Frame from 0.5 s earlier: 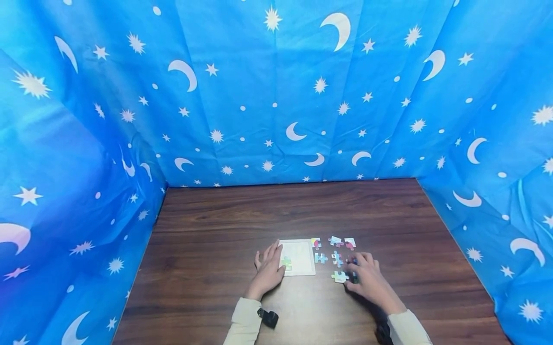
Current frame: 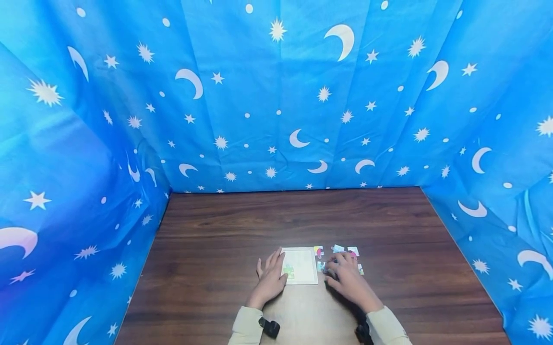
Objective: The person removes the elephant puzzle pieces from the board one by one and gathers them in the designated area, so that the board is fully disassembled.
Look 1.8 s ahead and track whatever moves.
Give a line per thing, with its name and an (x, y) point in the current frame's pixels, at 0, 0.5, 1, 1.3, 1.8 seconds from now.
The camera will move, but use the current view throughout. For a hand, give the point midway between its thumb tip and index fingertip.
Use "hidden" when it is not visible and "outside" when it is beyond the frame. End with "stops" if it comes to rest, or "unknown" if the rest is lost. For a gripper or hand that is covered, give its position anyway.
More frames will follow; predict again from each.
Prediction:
light green puzzle piece: (288, 271) (288, 271) (289, 271) (292, 268) (315, 272)
right hand: (328, 273) (301, 269) (295, 270) (298, 268) (322, 272)

